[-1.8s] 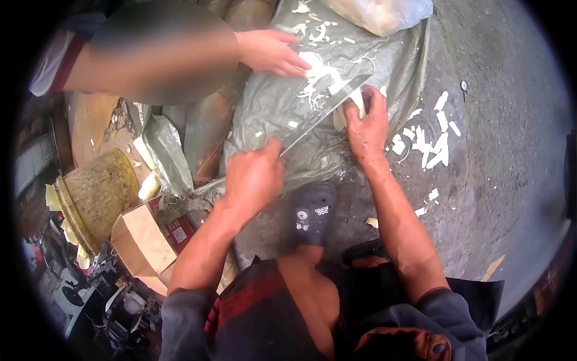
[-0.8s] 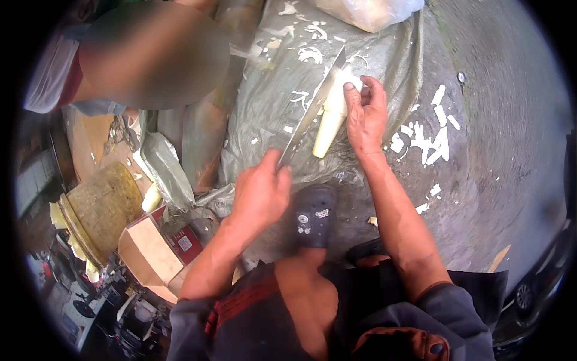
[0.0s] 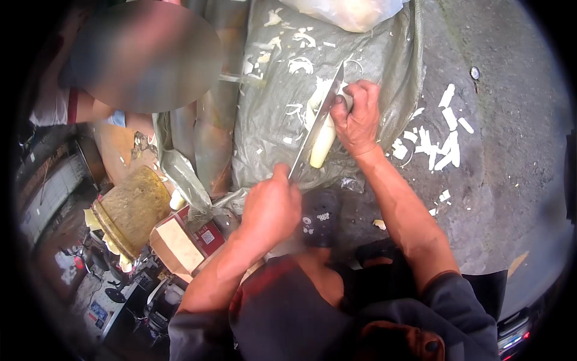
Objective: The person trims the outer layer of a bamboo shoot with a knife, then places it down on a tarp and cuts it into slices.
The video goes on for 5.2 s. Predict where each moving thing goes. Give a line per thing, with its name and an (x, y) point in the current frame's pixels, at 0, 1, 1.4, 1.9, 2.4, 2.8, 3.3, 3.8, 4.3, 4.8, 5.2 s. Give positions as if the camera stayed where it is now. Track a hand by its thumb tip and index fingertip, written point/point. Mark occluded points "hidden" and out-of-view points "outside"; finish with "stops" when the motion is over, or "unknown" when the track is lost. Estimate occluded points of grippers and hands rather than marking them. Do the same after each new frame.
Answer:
large steel knife: (318, 122) (325, 114) (322, 123) (296, 168) (328, 135) (356, 85) (337, 122) (338, 118) (307, 166) (309, 158) (310, 157)
peeled bamboo shoot: (326, 132) (330, 129) (331, 130) (333, 123) (342, 129) (350, 115) (342, 130) (345, 128) (346, 130) (348, 130) (353, 128)
left hand: (292, 186)/(283, 182) (313, 165)/(306, 162) (304, 177)/(298, 173) (276, 220)/(271, 214) (301, 184)/(296, 179) (330, 137)/(324, 134) (312, 170)/(306, 166) (313, 166)/(308, 159) (278, 213)/(273, 204) (287, 208)/(282, 200) (285, 203)/(281, 196)
right hand: (337, 99)/(346, 86) (338, 101)/(349, 86) (338, 95)/(356, 86) (357, 95)/(367, 86) (358, 100)/(372, 90) (356, 101)/(369, 89) (363, 98)/(372, 89) (367, 98)/(373, 89) (362, 108)/(381, 94) (364, 108)/(375, 92) (374, 105)/(382, 92)

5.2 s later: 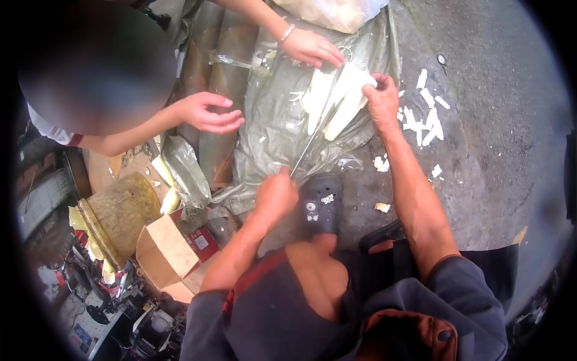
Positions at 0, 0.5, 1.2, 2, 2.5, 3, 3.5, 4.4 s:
large steel knife: (313, 135) (342, 95) (332, 113) (315, 130) (321, 117) (343, 106) (344, 105) (346, 96)
peeled bamboo shoot: (349, 107) (347, 108) (351, 104) (362, 97) (339, 110) (343, 112) stops
left hand: (291, 182)/(285, 178) (316, 139)/(311, 137) (304, 154)/(300, 150) (290, 178)/(285, 173) (302, 164)/(297, 159) (325, 148)/(318, 146) (323, 147)/(316, 143) (326, 140)/(323, 137)
right hand: (365, 84)/(370, 77) (358, 86)/(365, 80) (366, 85)/(372, 76) (384, 75)/(387, 66) (358, 89)/(366, 81) (355, 90)/(363, 81) (354, 95)/(365, 82) (355, 97)/(363, 90)

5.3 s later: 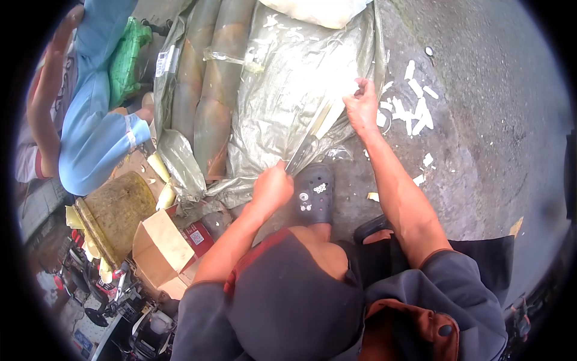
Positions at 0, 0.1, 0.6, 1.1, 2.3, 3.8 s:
large steel knife: (307, 137) (308, 134) (281, 126) (281, 121) (254, 119) (276, 120)
peeled bamboo shoot: (334, 112) (335, 110) (327, 108) (335, 97) (287, 99) (290, 105)
left hand: (287, 177)/(281, 169) (288, 177)/(283, 170) (273, 174)/(271, 168) (276, 170)/(275, 165) (252, 165)/(248, 162) (262, 162)/(258, 159)
right hand: (345, 95)/(356, 82) (351, 95)/(364, 83) (324, 96)/(358, 77) (327, 97)/(352, 72) (303, 117)/(289, 91) (300, 117)/(291, 97)

